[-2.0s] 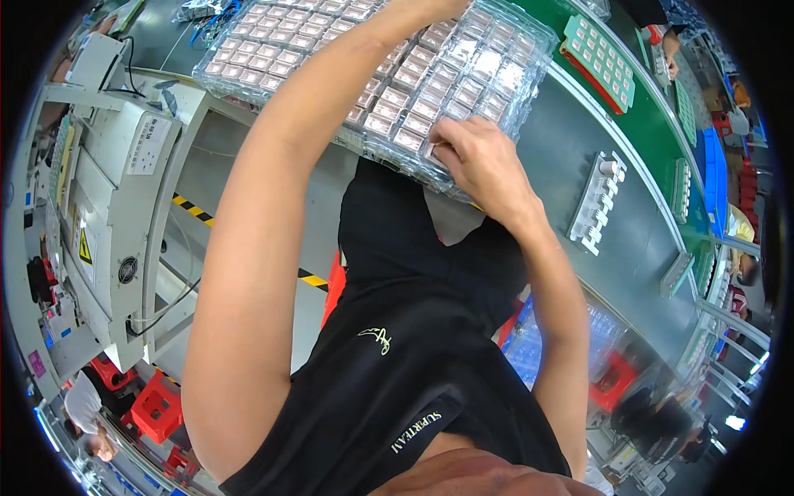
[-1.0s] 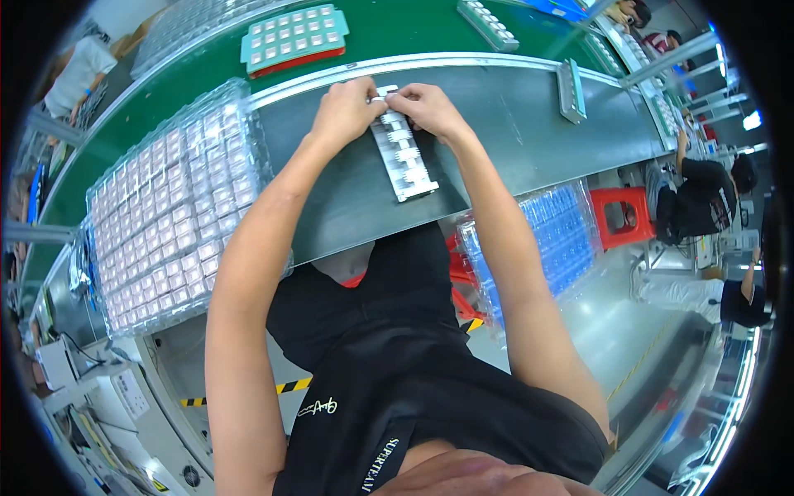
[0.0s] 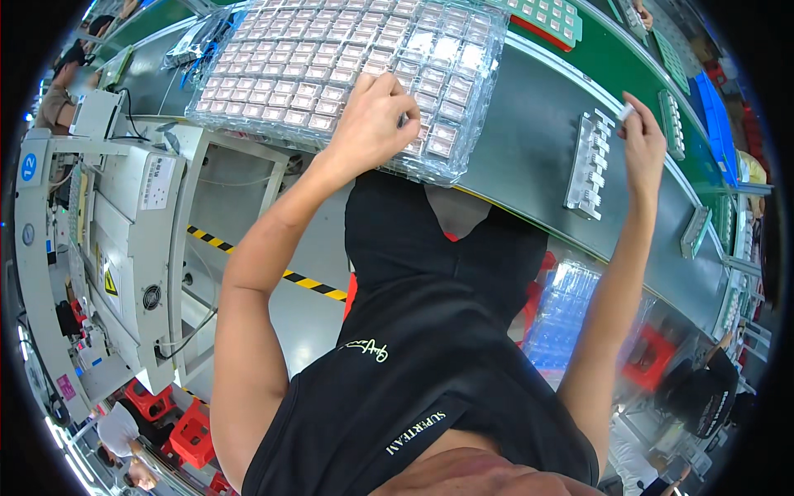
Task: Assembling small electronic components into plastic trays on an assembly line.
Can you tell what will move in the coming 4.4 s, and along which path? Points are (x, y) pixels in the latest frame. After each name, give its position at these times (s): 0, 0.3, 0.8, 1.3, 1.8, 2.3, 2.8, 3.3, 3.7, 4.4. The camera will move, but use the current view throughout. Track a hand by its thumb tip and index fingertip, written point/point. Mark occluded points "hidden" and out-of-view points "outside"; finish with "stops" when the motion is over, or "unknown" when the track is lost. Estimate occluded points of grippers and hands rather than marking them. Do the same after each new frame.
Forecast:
metal fixture with white holders: (591, 164) (591, 164) (591, 164) (585, 153) (656, 198) (686, 208) (686, 214) (692, 227) (695, 236) (702, 240)
small pink square component: (624, 113) (452, 102) (422, 103) hidden hidden hidden hidden hidden hidden hidden
left hand: (407, 121)/(408, 117) (406, 123)/(409, 120) (385, 120)/(385, 112) (489, 198)/(496, 194) (524, 199)/(529, 196) (516, 197)/(522, 193) (515, 196)/(522, 193) (506, 195)/(514, 193) (509, 200)/(515, 198) (526, 204)/(526, 201)
right hand: (624, 109)/(618, 94) (465, 96)/(460, 85) (432, 105)/(430, 97) (577, 161)/(603, 147) (657, 205)/(670, 200) (683, 211)/(692, 207) (687, 218)/(695, 213) (693, 231)/(702, 225) (696, 241)/(705, 234) (696, 242)/(704, 233)

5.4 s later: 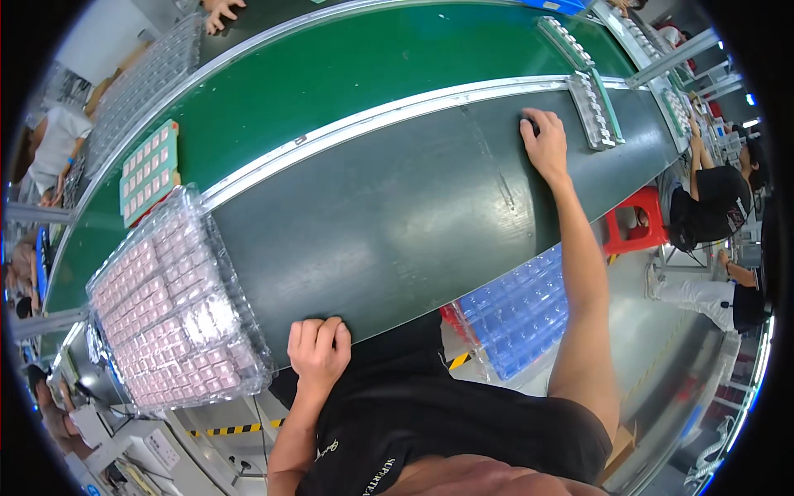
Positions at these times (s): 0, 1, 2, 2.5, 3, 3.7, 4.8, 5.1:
metal fixture with white holders: (566, 42) (566, 42) (566, 42) (566, 42) (566, 42) (497, 32) (310, 341) (311, 333)
left hand: (335, 323)/(336, 321) (352, 314)/(343, 325) (342, 317)/(341, 316) (335, 319)/(334, 317) (331, 333)/(333, 331) (348, 324)/(343, 322) (367, 276)/(364, 259) (373, 284)/(372, 271)
right hand: (530, 120)/(531, 109) (531, 109)/(532, 101) (526, 119)/(524, 114) (529, 113)/(527, 108) (555, 71)/(583, 63) (512, 59)/(539, 57) (400, 273)/(435, 245) (401, 272)/(435, 246)

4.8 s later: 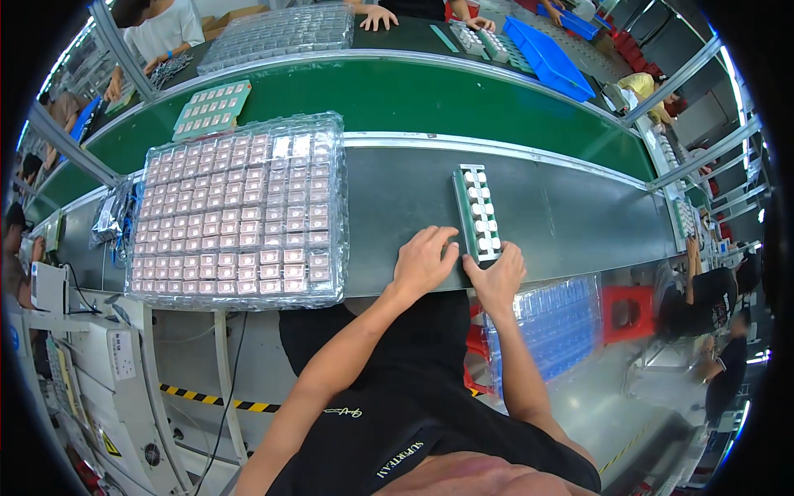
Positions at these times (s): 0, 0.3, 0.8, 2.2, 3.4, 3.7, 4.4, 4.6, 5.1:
long green strip: (464, 213) (464, 212) (464, 213) (463, 212) (465, 210) (464, 211) (462, 207) (462, 212) (524, 196)
left hand: (452, 244)/(452, 232) (453, 252)/(454, 244) (452, 253)/(456, 240) (455, 257)/(476, 235) (457, 253)/(475, 235) (457, 253)/(475, 235) (458, 252)/(469, 235) (459, 249)/(465, 235) (449, 230)/(456, 220)
right hand: (467, 258)/(499, 244) (467, 258)/(499, 245) (464, 259)/(498, 242) (497, 231)/(497, 214) (495, 232)/(496, 212) (495, 232)/(495, 212) (504, 229)/(502, 208) (506, 224)/(501, 205) (527, 217)/(528, 197)

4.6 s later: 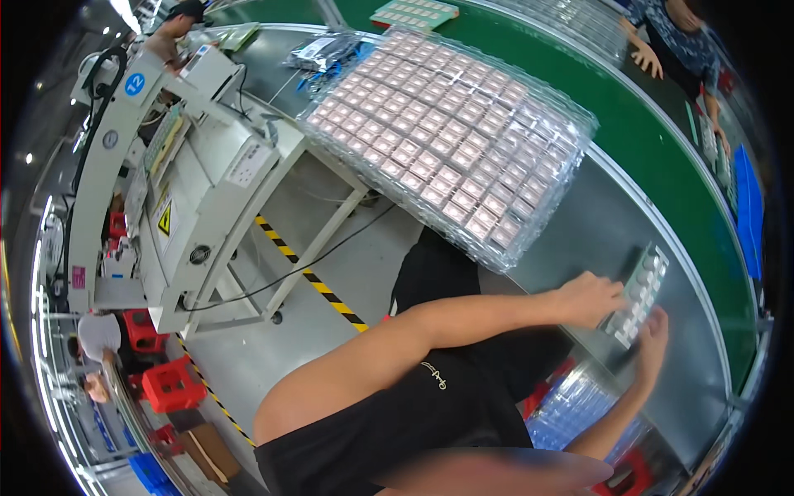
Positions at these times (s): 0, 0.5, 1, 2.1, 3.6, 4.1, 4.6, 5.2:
long green strip: (630, 285) (675, 315) (645, 254) (691, 327) (699, 338) stops
small pink square component: hidden hidden hidden hidden (634, 328) (597, 212) (485, 171) hidden
left hand: (604, 311)/(618, 305) (614, 290)/(625, 288) (614, 292)/(628, 283) (602, 281)/(625, 275) (626, 330)/(629, 318) (628, 326)/(628, 315) (627, 330)/(628, 319) (622, 323)/(628, 315)
right hand: (645, 324)/(653, 306) (662, 334)/(674, 319) (625, 290)/(645, 274) (671, 345)/(684, 345) (637, 334)/(639, 327) (607, 215)/(603, 194) (486, 155)/(490, 151) (479, 161)/(479, 159)

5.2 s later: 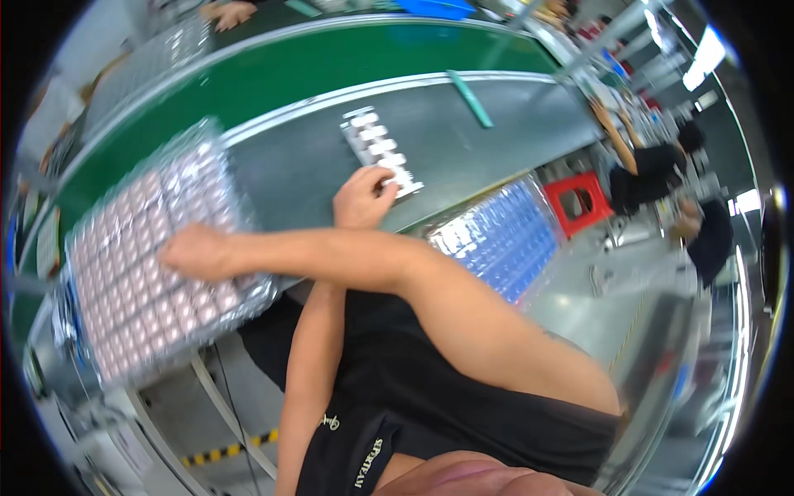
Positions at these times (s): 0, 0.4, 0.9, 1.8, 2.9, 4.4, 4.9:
small pink square component: hidden hidden hidden (418, 148) (402, 153) hidden hidden
left hand: (394, 184)/(391, 175) (390, 188)/(386, 182) (379, 187)/(375, 181) (174, 255)/(176, 250) (164, 233)/(149, 238) (175, 240)/(179, 233) (176, 243)/(173, 241)
right hand: (181, 266)/(181, 264) (202, 258)/(190, 255) (398, 154)/(395, 153) (423, 142)/(412, 141) (402, 135)/(395, 126) (416, 148)/(412, 141) (409, 147)/(403, 145)

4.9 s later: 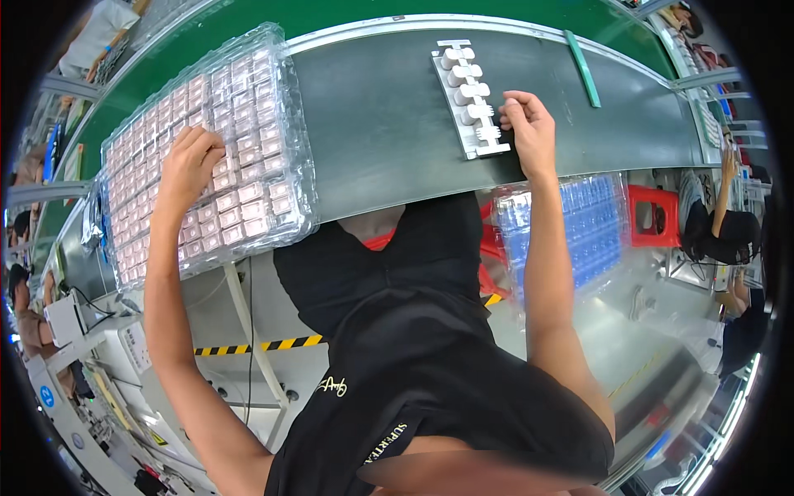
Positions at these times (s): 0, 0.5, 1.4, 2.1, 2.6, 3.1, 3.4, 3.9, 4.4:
small pink square component: hidden hidden (492, 88) (524, 88) (529, 93) (498, 94) (433, 134) (198, 98) hidden
left hand: (220, 148)/(217, 146) (218, 161)/(217, 156) (477, 115)/(465, 104) (207, 106)/(208, 102) (219, 119)/(216, 116) (334, 106)/(347, 84) (416, 152)/(430, 139) (206, 98)/(202, 96) (222, 113)/(219, 114)
right hand: (510, 99)/(504, 95) (507, 96)/(502, 92) (504, 80)/(494, 86) (533, 93)/(526, 75) (536, 96)/(529, 76) (506, 89)/(503, 81) (444, 115)/(431, 114) (502, 71)/(494, 69) (486, 81)/(484, 77)

